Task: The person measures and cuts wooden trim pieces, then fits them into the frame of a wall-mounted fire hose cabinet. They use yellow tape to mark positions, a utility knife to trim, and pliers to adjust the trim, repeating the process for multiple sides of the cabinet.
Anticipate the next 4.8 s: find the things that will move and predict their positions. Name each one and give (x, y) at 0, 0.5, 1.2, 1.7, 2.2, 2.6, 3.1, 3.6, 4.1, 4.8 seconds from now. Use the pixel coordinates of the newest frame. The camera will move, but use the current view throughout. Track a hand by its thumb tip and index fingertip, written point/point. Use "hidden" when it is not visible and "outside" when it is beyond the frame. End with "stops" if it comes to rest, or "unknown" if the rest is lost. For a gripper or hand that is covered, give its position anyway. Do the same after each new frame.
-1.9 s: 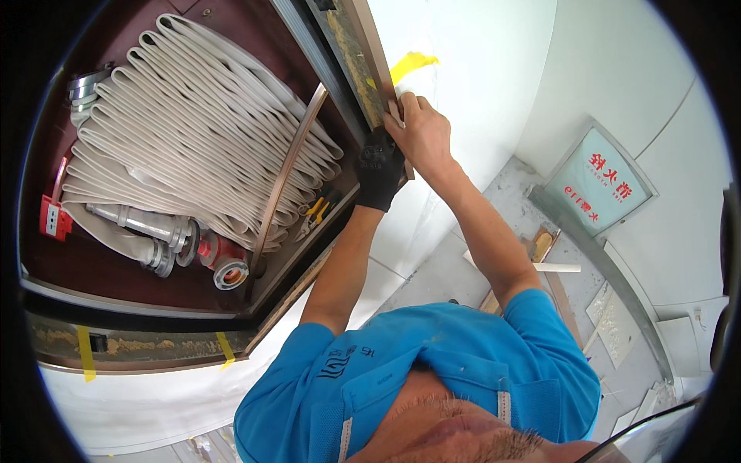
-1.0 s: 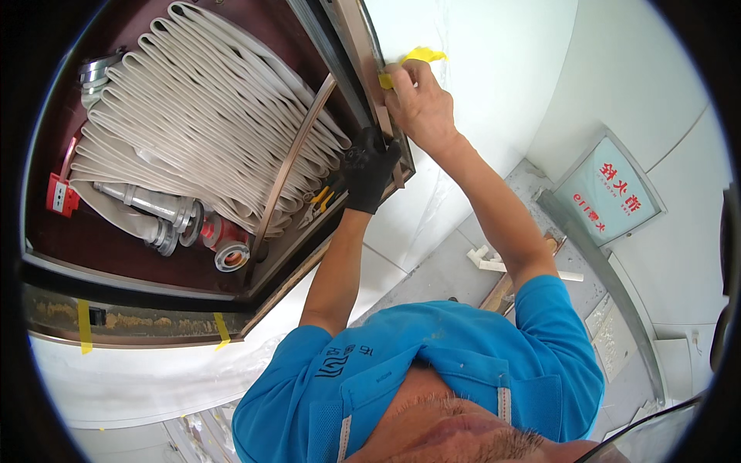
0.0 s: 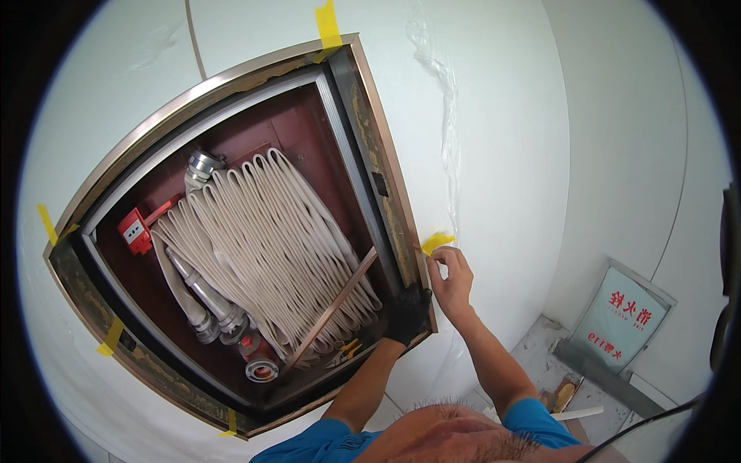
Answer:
bronze edging trim piece: (395, 174) (397, 172) (400, 176) (401, 175) (404, 176) (404, 176) (408, 183) (419, 219) (427, 214) (419, 209)
right hand: (432, 259)/(436, 256) (418, 232)/(419, 215) (365, 85)/(370, 60) (363, 78)/(364, 55) (360, 72)/(362, 47) (360, 71)/(361, 44) (359, 71)/(361, 48) (442, 266)/(456, 253) (413, 258)/(416, 255) (407, 243)/(428, 243)

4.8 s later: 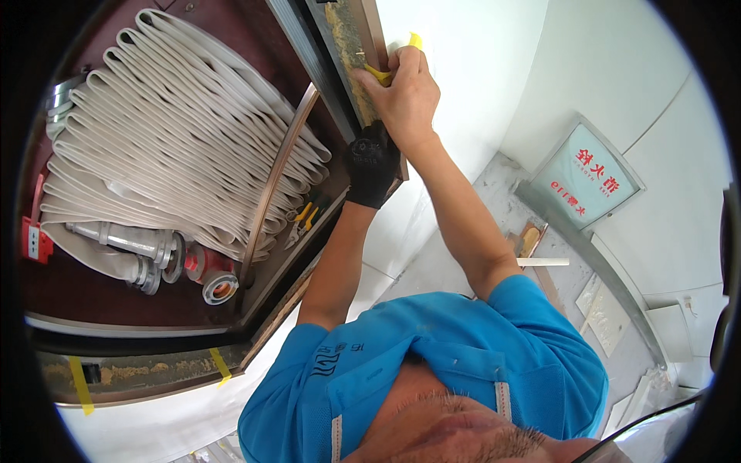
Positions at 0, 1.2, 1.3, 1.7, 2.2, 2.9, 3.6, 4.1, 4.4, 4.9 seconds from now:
yellow tape strip: (388, 74) (389, 72) (389, 72) (389, 72) (388, 72) (330, 133) (368, 74) (383, 74) (373, 75) (376, 81)
bronze edging trim piece: (374, 29) (350, 41) (348, 42) (355, 52) (348, 39) (373, 22) (387, 8) stops
left hand: (399, 133)/(388, 135) (386, 131)/(377, 138) (383, 132)/(374, 138) (389, 131)/(372, 139) (390, 115)/(366, 115) (391, 119)/(368, 102) (401, 109)/(376, 88) (406, 111)/(390, 87) (406, 110)/(382, 84) (396, 107)/(343, 83)
right hand: (362, 73)/(394, 70) (383, 104)/(400, 104) (386, 110)/(402, 111) (395, 121)/(410, 118) (412, 65)/(421, 69) (353, 95)/(359, 88) (398, 67)/(412, 70) (408, 64)/(422, 72) (401, 64)/(417, 72) (403, 82)/(418, 87)

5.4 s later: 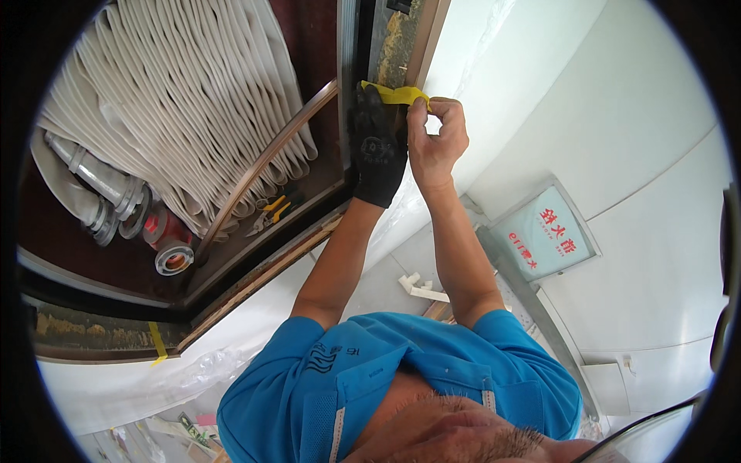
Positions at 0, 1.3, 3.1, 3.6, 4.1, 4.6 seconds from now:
bronze edging trim piece: (431, 35) (386, 47) (395, 6) (400, 9) (395, 171) (395, 171)
left hand: (404, 123)/(376, 91) (402, 123)/(361, 81) (395, 129)/(388, 129) (404, 139)/(389, 144) (392, 140)/(396, 131) (243, 213)/(223, 200)

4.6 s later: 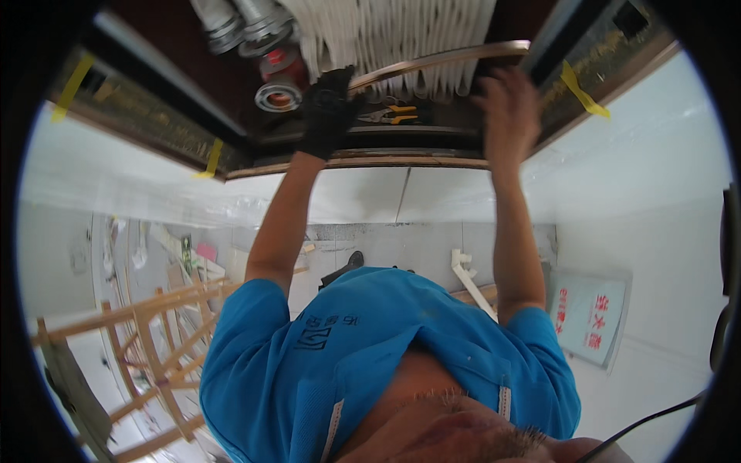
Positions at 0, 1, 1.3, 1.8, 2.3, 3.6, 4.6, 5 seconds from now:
loose bronze trim strip: (423, 61) (448, 206) (393, 188) (382, 163) (387, 161) (385, 160) (365, 161) (339, 164)
left hand: (371, 95)/(359, 73) (354, 186)/(371, 173) (274, 185)/(287, 188) (266, 164)/(280, 168) (263, 160)/(273, 175) (271, 157)/(283, 168) (283, 164)/(296, 174) (251, 172)/(269, 179)
right hand: (487, 83)/(502, 70) (579, 250)/(570, 235) (483, 177)/(470, 183) (464, 153)/(449, 176) (468, 155)/(457, 173) (476, 153)/(462, 165) (459, 159)/(458, 168) (481, 154)/(478, 163)

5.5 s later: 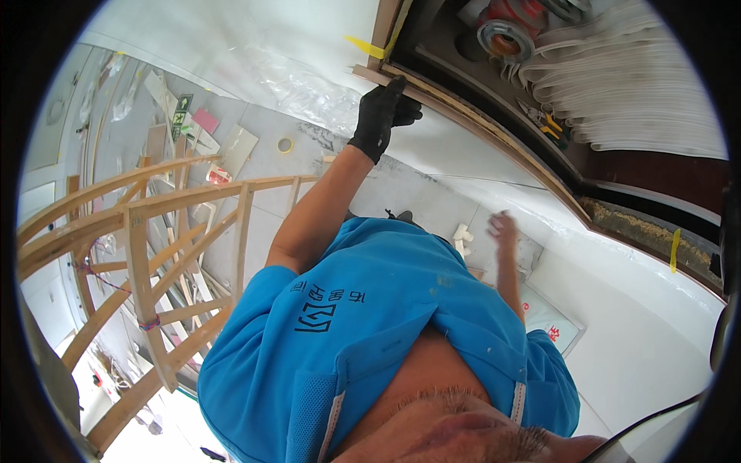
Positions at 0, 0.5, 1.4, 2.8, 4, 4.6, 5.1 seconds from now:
loose bronze trim strip: (498, 140) (489, 141) (486, 133) hidden (491, 142) (386, 217) (304, 337)
left hand: (402, 78)/(409, 96) (392, 80)/(399, 99) (400, 79)/(408, 98) (408, 74)/(415, 86) (385, 79)/(398, 92) (314, 202)/(331, 203) (250, 371)/(260, 360)
right hand: (501, 219)/(496, 216) (415, 254)/(417, 256) (469, 149)/(474, 130) (303, 454)/(98, 380) (535, 132)/(537, 116) (424, 220)/(407, 200) unknown

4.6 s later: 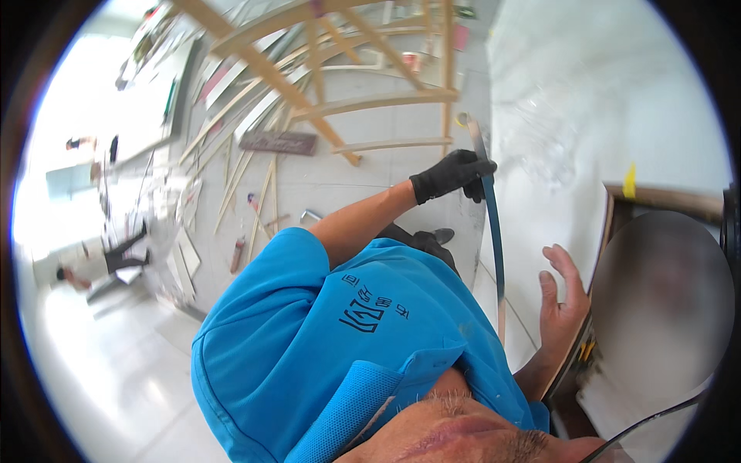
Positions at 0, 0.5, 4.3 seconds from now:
loose bronze trim strip: (496, 237) (327, 190) (109, 26)
left hand: (491, 165)/(489, 181) (255, 140)/(272, 148) (110, 23)/(107, 25)

